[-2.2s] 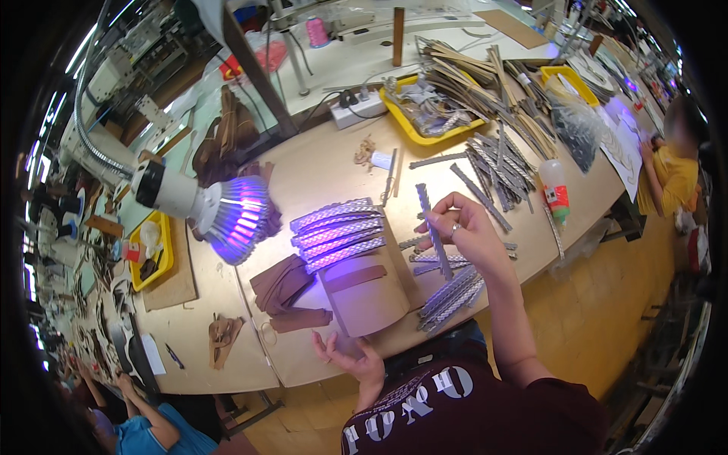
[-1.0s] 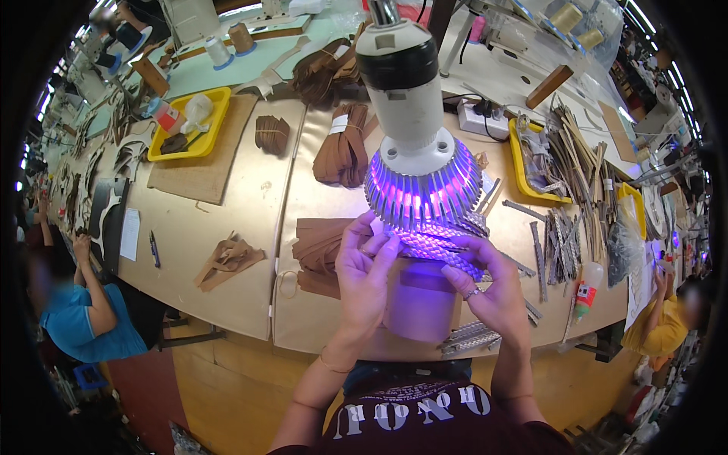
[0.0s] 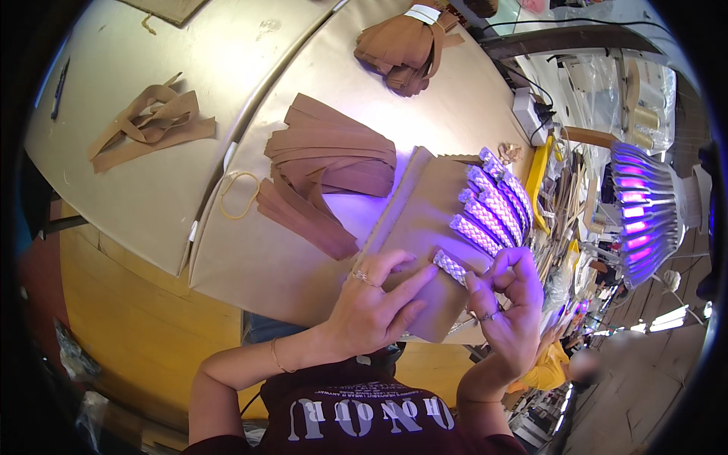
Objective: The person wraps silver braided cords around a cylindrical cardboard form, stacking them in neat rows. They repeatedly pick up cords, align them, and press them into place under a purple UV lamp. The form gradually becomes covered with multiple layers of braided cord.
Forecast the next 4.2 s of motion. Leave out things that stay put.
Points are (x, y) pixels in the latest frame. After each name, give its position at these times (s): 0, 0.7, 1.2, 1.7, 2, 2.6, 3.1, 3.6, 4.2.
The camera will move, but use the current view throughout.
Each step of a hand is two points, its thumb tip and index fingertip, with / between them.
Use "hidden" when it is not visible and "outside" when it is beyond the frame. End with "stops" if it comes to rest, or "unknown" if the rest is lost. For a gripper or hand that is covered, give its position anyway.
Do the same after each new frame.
silver braided cord: (469, 281) (459, 267) (463, 270) (473, 278) (460, 272) (424, 257) (441, 264) stops
left hand: (420, 302)/(433, 267) (429, 311)/(439, 271) (432, 314)/(434, 257) (419, 302)/(416, 248) (406, 292)/(406, 242) (385, 282)/(387, 232) (419, 330)/(440, 280) (422, 330)/(439, 278) (432, 325)/(442, 275)
right hand: (471, 277)/(490, 272) (466, 276)/(494, 268) (462, 277)/(491, 269) (496, 288)/(493, 294) (484, 278)/(475, 287) (448, 261)/(437, 266) (459, 272)/(448, 282) (463, 288)/(450, 296) (461, 276)/(446, 289)

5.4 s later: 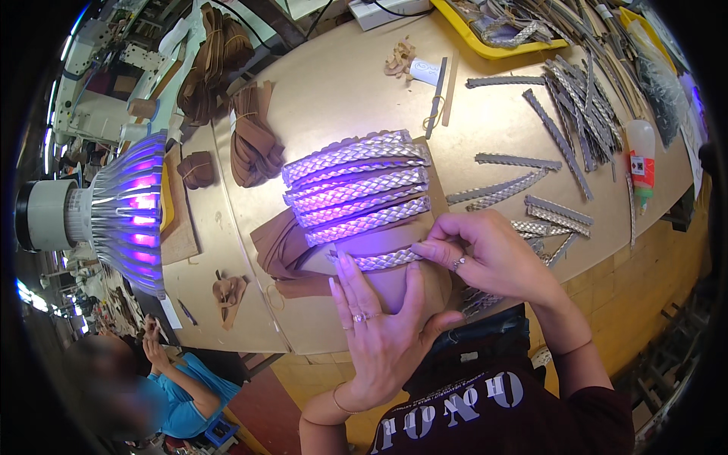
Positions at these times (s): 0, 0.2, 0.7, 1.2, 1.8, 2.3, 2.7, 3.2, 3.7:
silver braided cord: (382, 260) (384, 261) (381, 243) (356, 165) (360, 168) (360, 168) hidden hidden hidden
brown backing strip: hidden hidden hidden hidden hidden hidden (319, 268) (331, 326) (411, 363)
left hand: (456, 314)/(413, 264) (456, 314)/(413, 265) (453, 296)/(406, 255) (409, 295)/(365, 290) (412, 299)/(375, 293) (327, 299)/(318, 291) (293, 251)/(294, 258) (282, 322)/(291, 313) (345, 341)/(407, 287)
right hand: (423, 253)/(436, 249) (422, 251)/(434, 247) (411, 234)/(434, 236) (413, 166)/(418, 173) (457, 160)/(472, 190) (395, 310)/(420, 309) (399, 319)/(423, 314) (337, 349)/(329, 309) (442, 420)/(420, 403)

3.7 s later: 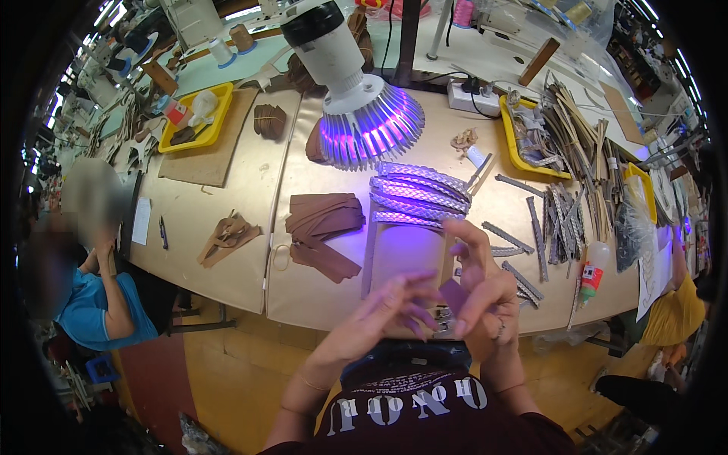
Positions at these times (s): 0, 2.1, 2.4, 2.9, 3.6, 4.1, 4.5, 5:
brown backing strip: (453, 296) (410, 282) (403, 272) (410, 272) stops
silver braided cord: hidden hidden hidden hidden (518, 267) (517, 240) (467, 236) (414, 258)
left hand: (395, 283)/(431, 272) (356, 274)/(358, 266) (360, 267)/(361, 266) (327, 277)/(313, 259) (445, 338)/(452, 316) (448, 346)/(457, 337) (405, 276)/(407, 263) (388, 257)/(396, 247)
right hand: (474, 330)/(452, 327) (438, 294)/(429, 270) (431, 279)/(437, 258) (470, 308)/(474, 301) (523, 255)/(527, 247) (529, 225)/(551, 207) (470, 220)/(487, 180) (427, 273)/(421, 223)

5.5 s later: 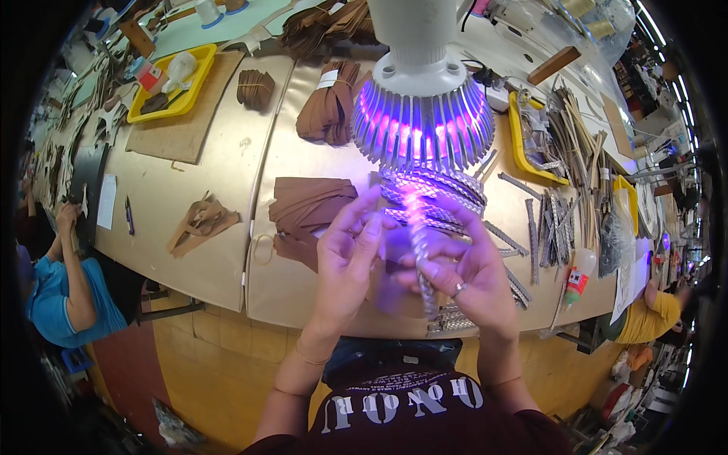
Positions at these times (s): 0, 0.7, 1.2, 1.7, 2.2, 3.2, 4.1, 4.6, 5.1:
silver braided cord: (420, 250) (431, 273) (418, 282) (415, 281) (416, 279) (424, 280) (419, 279) (405, 279) (398, 280)
left hand: (374, 222)/(386, 206) (407, 271)/(410, 256) (399, 284)/(395, 267) (390, 281)/(372, 241) (387, 280)/(374, 241) (405, 301)/(398, 277) (395, 299)/(400, 281) (385, 301)/(391, 279) (380, 311)/(401, 285)
right hand: (429, 264)/(444, 202) (444, 284)/(449, 259) (422, 281)/(435, 257) (419, 281)/(436, 259) (418, 278)/(436, 257) (408, 270)/(422, 250) (450, 279)/(462, 291) (443, 279)/(452, 290) (439, 277)/(448, 288)

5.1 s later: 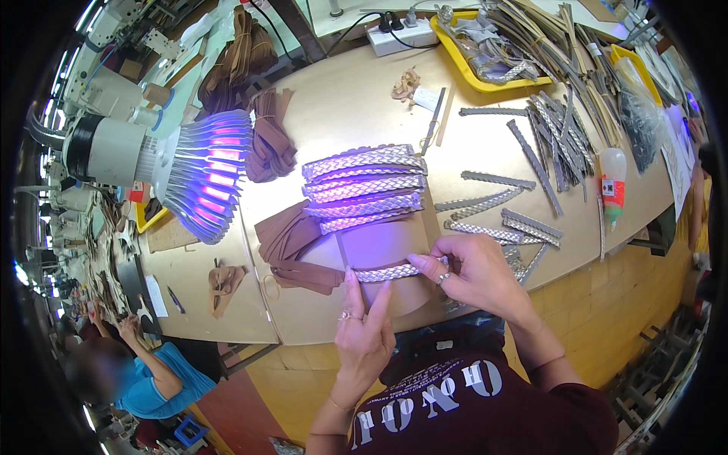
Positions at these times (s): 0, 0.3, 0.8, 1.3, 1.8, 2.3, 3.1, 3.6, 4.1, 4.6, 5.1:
silver braided cord: (389, 273) (387, 273) (386, 268) (379, 271) (374, 255) (368, 177) hidden hidden hidden hidden hidden
brown backing strip: hidden hidden hidden hidden hidden hidden (298, 281) (305, 341) (391, 316) (384, 310) (365, 269)
left hand: (380, 310)/(386, 281) (377, 310)/(384, 280) (371, 305)/(378, 278) (369, 309)/(377, 282) (361, 302)/(355, 280) (335, 282)/(328, 275) (298, 282)/(293, 272) (327, 324)/(322, 315) (355, 318)/(337, 280) (361, 290)/(347, 260) (328, 260)/(316, 252)
right hand: (413, 264)/(437, 267) (418, 268)/(443, 271) (422, 252)/(436, 260) (413, 251)/(426, 255) (423, 237)/(435, 244) (449, 182)/(471, 204) (346, 326)/(367, 317) (338, 347)/(337, 311) (411, 311)/(417, 306) (400, 307)/(407, 298) (412, 258)/(427, 262)

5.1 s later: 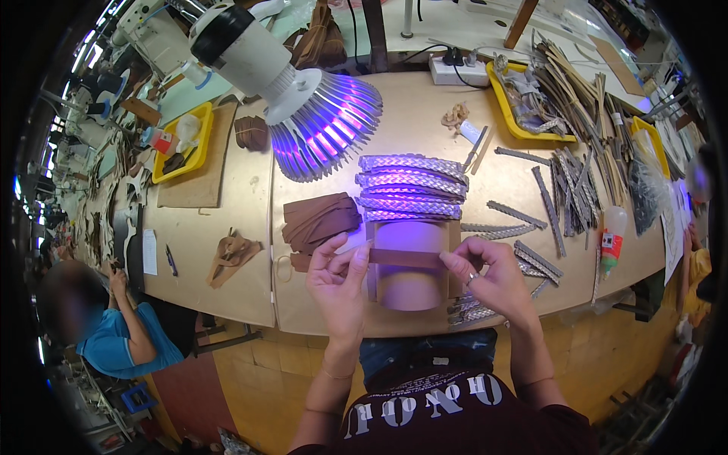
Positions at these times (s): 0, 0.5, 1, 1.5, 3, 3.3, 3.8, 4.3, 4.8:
silver braided cord: (539, 258) (539, 258) (530, 255) (552, 233) (421, 250) (416, 253) (401, 254) stops
left hand: (361, 249)/(349, 240) (363, 250)/(353, 242) (310, 289)/(303, 281) (423, 323)/(427, 311) (398, 289)/(379, 264) (415, 295)/(403, 266) (417, 299)/(404, 266) (421, 299)/(403, 264) (418, 298)/(396, 259)
right hand: (441, 261)/(450, 269) (432, 253)/(446, 268) (535, 258)/(541, 253) (550, 253)/(556, 248) (432, 251)/(429, 232) (416, 253)/(413, 239) (408, 250)/(400, 227) (406, 249)/(403, 222) (407, 251)/(404, 223)

